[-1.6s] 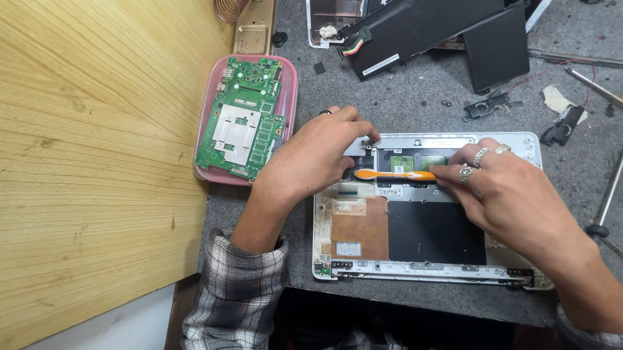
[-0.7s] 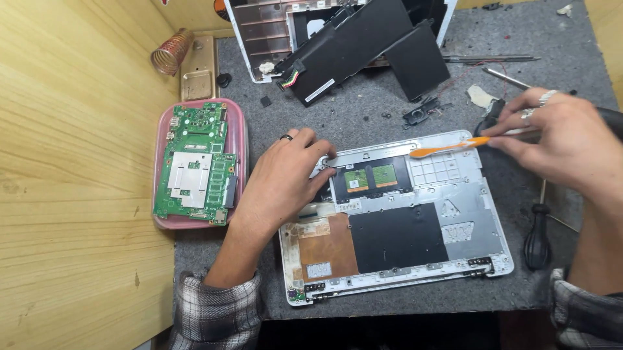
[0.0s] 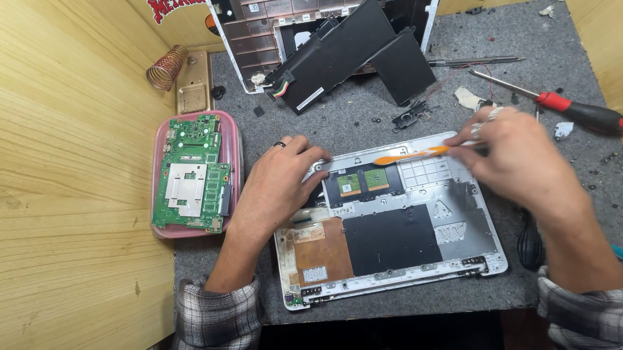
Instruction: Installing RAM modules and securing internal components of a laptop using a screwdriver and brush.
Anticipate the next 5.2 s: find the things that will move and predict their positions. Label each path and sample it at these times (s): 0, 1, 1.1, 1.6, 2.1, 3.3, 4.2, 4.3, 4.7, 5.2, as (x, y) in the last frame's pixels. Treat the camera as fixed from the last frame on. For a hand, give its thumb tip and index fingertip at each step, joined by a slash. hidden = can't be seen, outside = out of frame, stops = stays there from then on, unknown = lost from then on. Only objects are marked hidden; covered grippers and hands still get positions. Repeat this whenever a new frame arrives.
orange and white toothbrush: (438, 151) (400, 180) (418, 174) (405, 173) (392, 183) (397, 187) (433, 156) (431, 154) (424, 167) (403, 186)
right hand: (448, 154)/(448, 148) (412, 185)/(408, 173) (433, 172)/(426, 165) (415, 173)/(409, 169) (402, 177)/(396, 176) (409, 182)/(400, 180) (445, 155)/(438, 152) (441, 153)/(434, 148) (438, 171)/(431, 160) (416, 188)/(406, 183)

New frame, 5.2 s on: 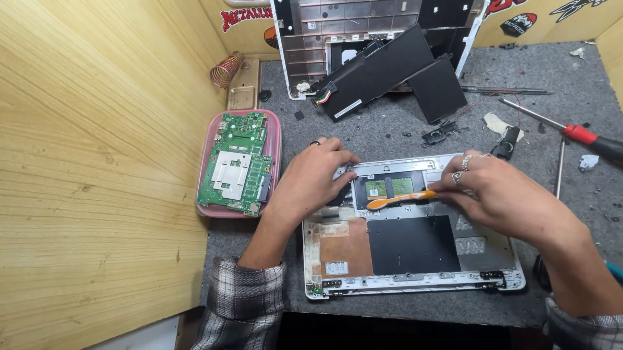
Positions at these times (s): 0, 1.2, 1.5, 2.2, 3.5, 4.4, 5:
orange and white toothbrush: (425, 194) (488, 145) (553, 139) (511, 222) (618, 219) stops
small teal-handled screwdriver: (614, 268) (614, 268) (614, 268) (614, 268) (550, 231) (516, 235) (529, 241)
left hand: (356, 174)/(356, 162) (363, 175)/(362, 159) (365, 175)/(365, 159) (449, 281)/(465, 212) (453, 282)/(463, 217) stops
right hand: (437, 197)/(428, 193) (503, 149)/(498, 144) (579, 155)/(574, 148) (536, 269)/(516, 230) (555, 255)/(539, 226) (508, 240)/(495, 215) (512, 231)/(499, 212)

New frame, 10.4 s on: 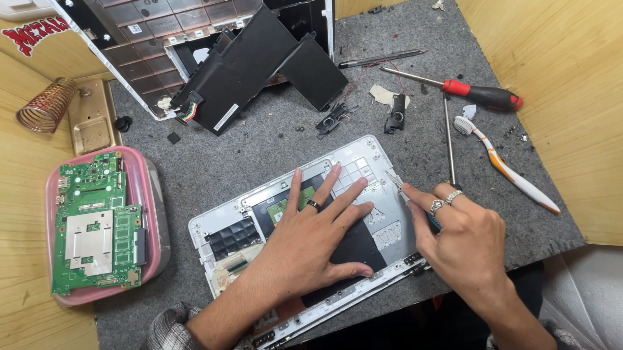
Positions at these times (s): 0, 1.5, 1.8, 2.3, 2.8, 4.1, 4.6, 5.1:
small teal-handled screwdriver: (430, 217) (426, 220) (422, 221) (422, 221) (420, 221) (436, 200) (426, 191) (427, 207)
right hand: (414, 203)/(406, 185) (409, 204)/(404, 187) (406, 205)/(403, 188) (406, 205)/(402, 188) (404, 203)/(401, 187) (414, 190)/(409, 177) (425, 191)/(406, 175) (413, 200)/(406, 185)

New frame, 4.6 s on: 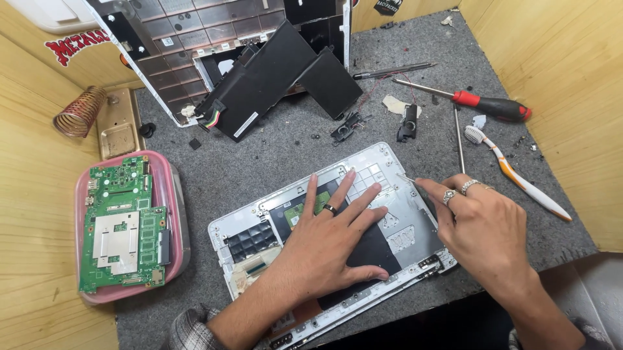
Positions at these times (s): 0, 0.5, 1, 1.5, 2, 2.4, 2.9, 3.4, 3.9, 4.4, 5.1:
small teal-handled screwdriver: (438, 197) (439, 212) (436, 219) (434, 221) (434, 222) (430, 223) (429, 224) (432, 220) (439, 217) (439, 219) (430, 223)
right hand: (437, 197)/(418, 182) (425, 206)/(418, 191) (424, 203)/(418, 191) (421, 203)/(417, 193) (422, 202)/(417, 192) (421, 210)/(412, 193) (419, 207)/(412, 195) (419, 206)/(413, 192) (427, 207)/(417, 191) (423, 208)/(415, 192) (418, 212)/(413, 195)

